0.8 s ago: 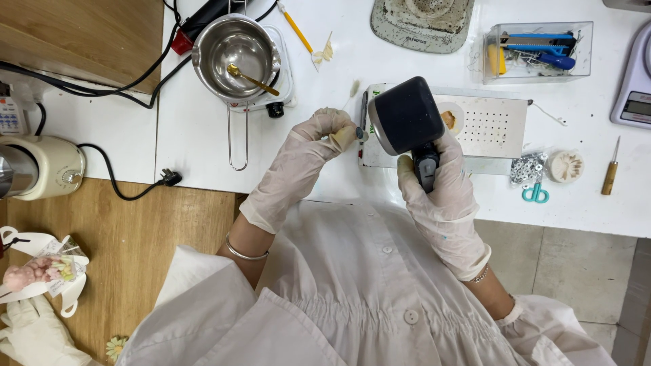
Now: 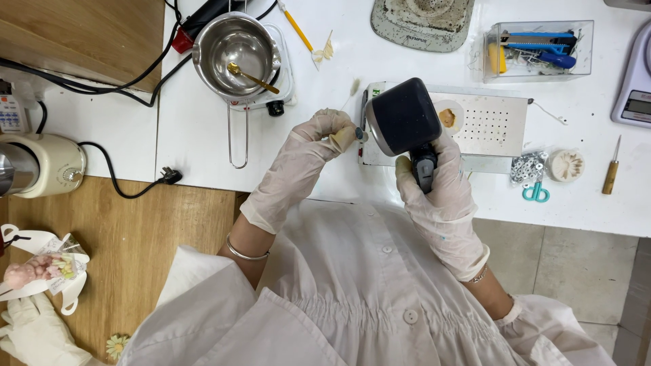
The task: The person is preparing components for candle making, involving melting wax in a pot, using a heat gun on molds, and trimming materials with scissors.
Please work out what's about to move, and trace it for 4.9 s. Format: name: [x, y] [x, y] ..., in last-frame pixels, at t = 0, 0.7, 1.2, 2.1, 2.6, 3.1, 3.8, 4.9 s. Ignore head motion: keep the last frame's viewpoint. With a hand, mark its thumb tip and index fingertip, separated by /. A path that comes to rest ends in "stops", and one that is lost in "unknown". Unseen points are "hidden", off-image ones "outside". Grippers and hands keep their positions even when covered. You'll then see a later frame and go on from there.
left hand: [350, 135]/[358, 133] [353, 136]/[360, 133] [353, 137]/[360, 134] [343, 126]/[354, 128] [343, 128]/[353, 127] [341, 126]/[354, 126] [353, 145]/[361, 133] [348, 133]/[356, 132]

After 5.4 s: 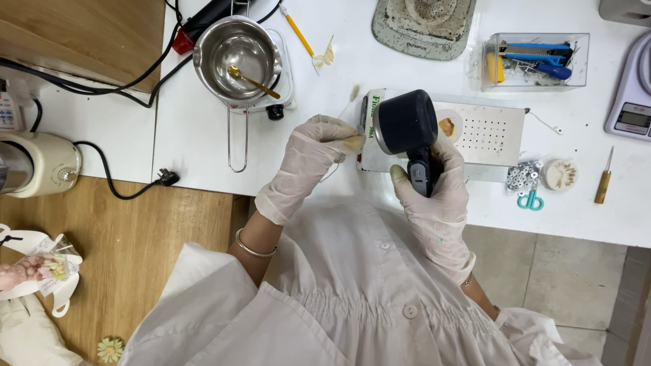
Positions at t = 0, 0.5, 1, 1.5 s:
left hand: [349, 153]/[359, 133] [358, 144]/[358, 135] [351, 145]/[348, 138] [339, 145]/[341, 131]
right hand: [394, 172]/[429, 137] [395, 171]/[426, 139] [388, 177]/[415, 148] [376, 174]/[410, 142]

